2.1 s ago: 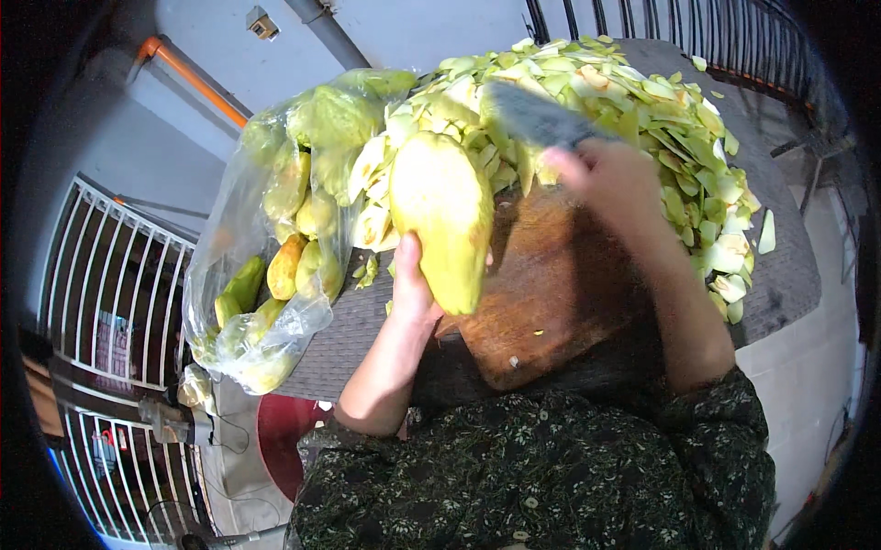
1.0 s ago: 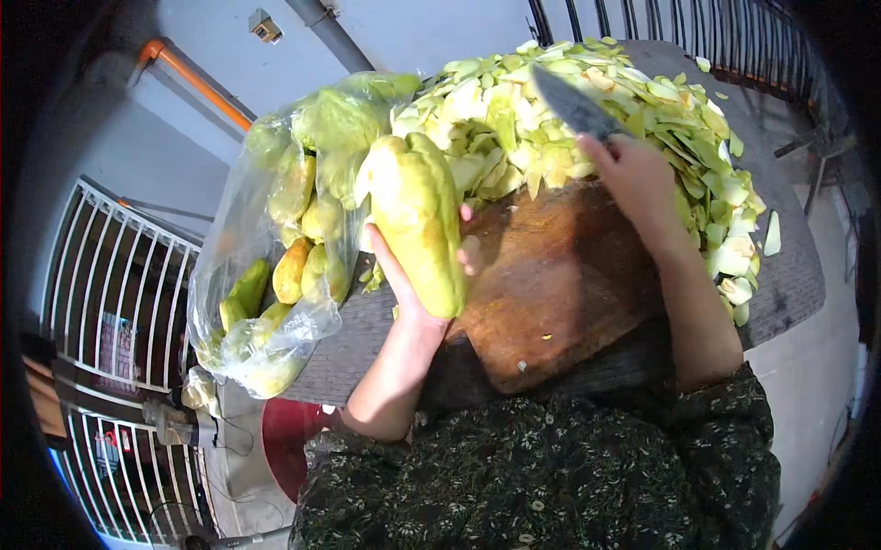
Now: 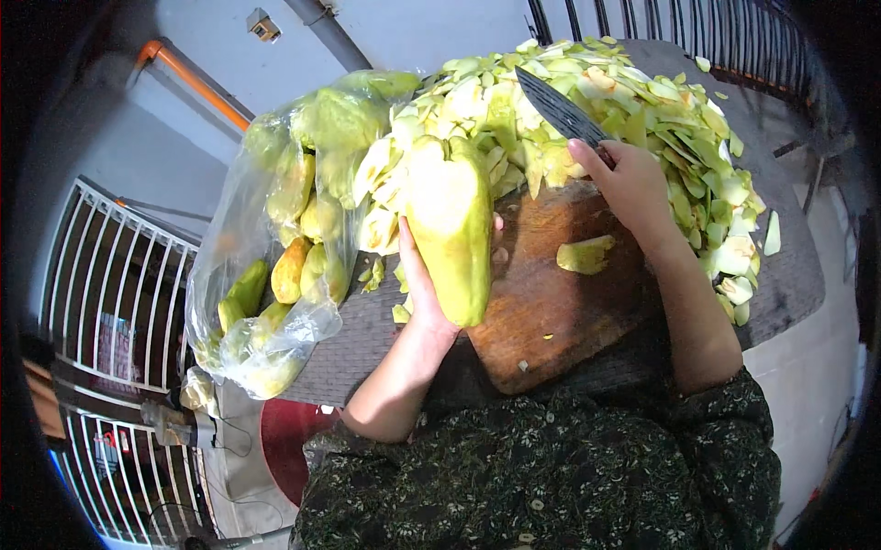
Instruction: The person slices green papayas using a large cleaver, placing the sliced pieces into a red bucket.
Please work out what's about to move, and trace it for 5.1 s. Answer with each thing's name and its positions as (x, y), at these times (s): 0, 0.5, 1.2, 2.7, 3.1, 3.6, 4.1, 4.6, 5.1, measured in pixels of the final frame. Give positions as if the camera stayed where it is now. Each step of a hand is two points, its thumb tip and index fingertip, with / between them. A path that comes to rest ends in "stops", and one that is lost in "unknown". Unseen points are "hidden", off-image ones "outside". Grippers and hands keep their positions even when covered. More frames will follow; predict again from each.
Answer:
large patterned cleaver: (564, 113) (451, 281) (499, 176) (509, 187) (511, 151) (469, 237) (507, 167) (526, 153) (446, 276)
partly peeled green papaya: (450, 227) (459, 199) (446, 233) (440, 232) (459, 226) (431, 198) (454, 236) (447, 229) (438, 199)
left hand: (390, 216)/(471, 195) (398, 219)/(475, 195) (407, 218)/(467, 197) (377, 227)/(454, 199) (395, 214)/(466, 192) (380, 237)/(439, 207) (394, 218)/(475, 201) stops
right hand: (570, 146)/(602, 174) (486, 344)/(529, 296) (517, 237)/(564, 228) (508, 243)/(558, 226) (529, 217)/(574, 220) (497, 295)/(549, 260) (528, 229)/(574, 224) (526, 204)/(571, 207) (489, 337)/(539, 293)

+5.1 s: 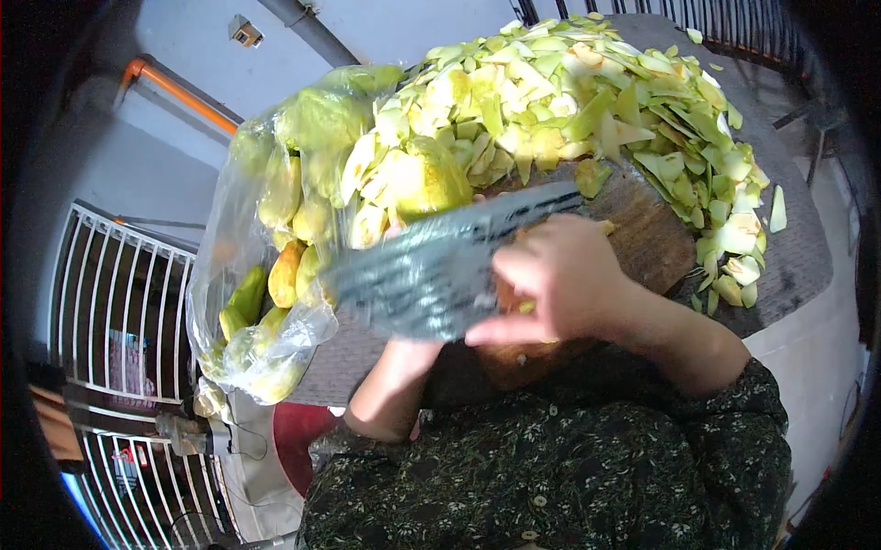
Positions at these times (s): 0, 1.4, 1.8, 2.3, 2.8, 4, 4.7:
large patterned cleaver: (434, 272) (441, 279) (567, 69) (550, 74) (569, 61) (562, 65) (463, 207)
partly peeled green papaya: (424, 192) (433, 198) (413, 224) (379, 214) (521, 208) (521, 229) (428, 199)
left hand: (381, 219)/(459, 193) (439, 233)/(480, 219) (391, 218)/(451, 191) (372, 249)/(347, 164) (509, 246)/(525, 209) (515, 231)/(494, 182) (382, 206)/(429, 179)
right hand: (483, 333)/(532, 285) (487, 342)/(534, 289) (576, 113)/(609, 143) (560, 122)/(592, 146) (581, 104)/(611, 140) (570, 111)/(603, 145) (494, 272)/(544, 241)

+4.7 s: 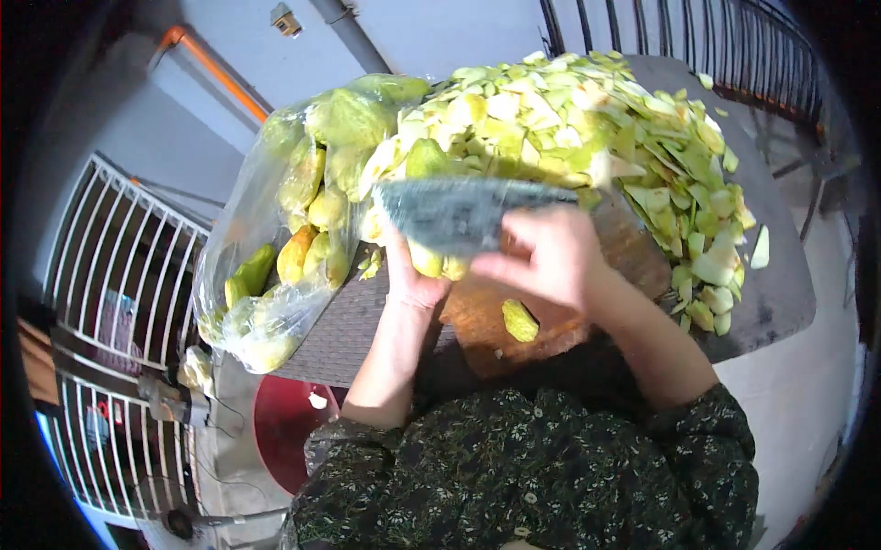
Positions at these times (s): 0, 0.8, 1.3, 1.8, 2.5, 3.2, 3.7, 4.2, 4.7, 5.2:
large patterned cleaver: (461, 213) (570, 120) (439, 290) (461, 236) (526, 161) (445, 278) (467, 232) (444, 272) (494, 186) (467, 225)
partly peeled green papaya: (432, 206) (469, 237) (449, 215) (451, 218) (453, 227) (450, 211) (442, 223) (452, 208) (454, 244) (436, 237)
left hand: (391, 206)/(436, 189) (423, 235)/(484, 223) (411, 217)/(456, 200) (414, 229)/(465, 216) (407, 227)/(468, 215) (404, 223)/(467, 206) (398, 235)/(460, 219) (412, 230)/(472, 217) (403, 240)/(473, 227) (415, 236)/(452, 217)
right hand: (480, 271)/(527, 251) (576, 145)/(599, 174) (463, 350)/(512, 313) (485, 294)/(534, 266) (514, 199)/(565, 206) (473, 332)/(517, 299) (483, 279)/(533, 264) (476, 326)/(527, 294) (498, 235)/(547, 232) (491, 280)/(539, 262)

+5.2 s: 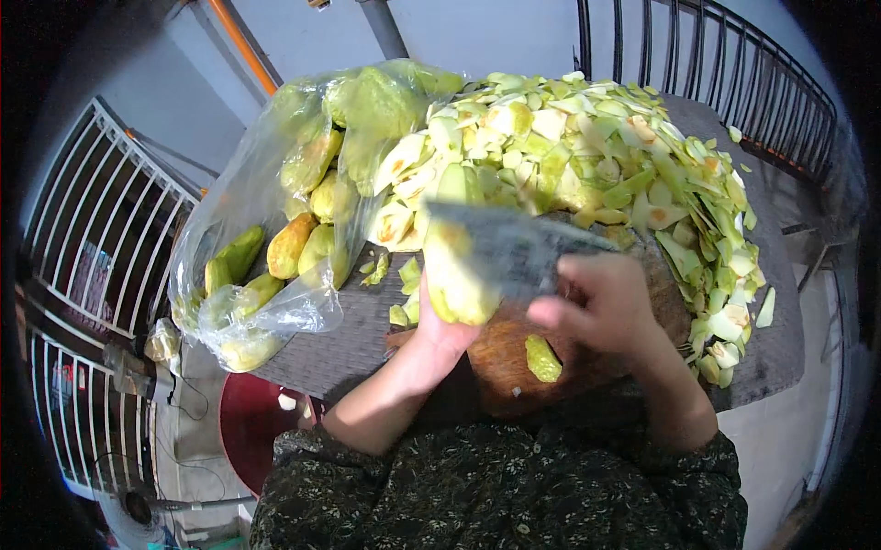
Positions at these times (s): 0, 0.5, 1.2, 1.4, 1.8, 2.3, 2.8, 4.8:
large patterned cleaver: (507, 247) (466, 315) (573, 169) (487, 285) (490, 279) (529, 226) (570, 177) (495, 270)
partly peeled green papaya: (458, 250) (473, 235) (488, 258) (473, 224) (483, 223) (488, 264) (478, 249) (466, 220)
left hand: (435, 246)/(479, 232) (423, 226)/(491, 219) (439, 235)/(511, 233) (427, 233)/(489, 224) (444, 249)/(497, 249) (446, 242)/(511, 245) (438, 236)/(511, 230) (417, 241)/(475, 233)
right hand: (528, 313)/(575, 299) (492, 379)/(541, 342) (583, 225)/(609, 243) (517, 348)/(564, 320) (509, 343)/(555, 322) (533, 274)/(577, 275) (578, 223)/(611, 252) (518, 330)/(561, 300)

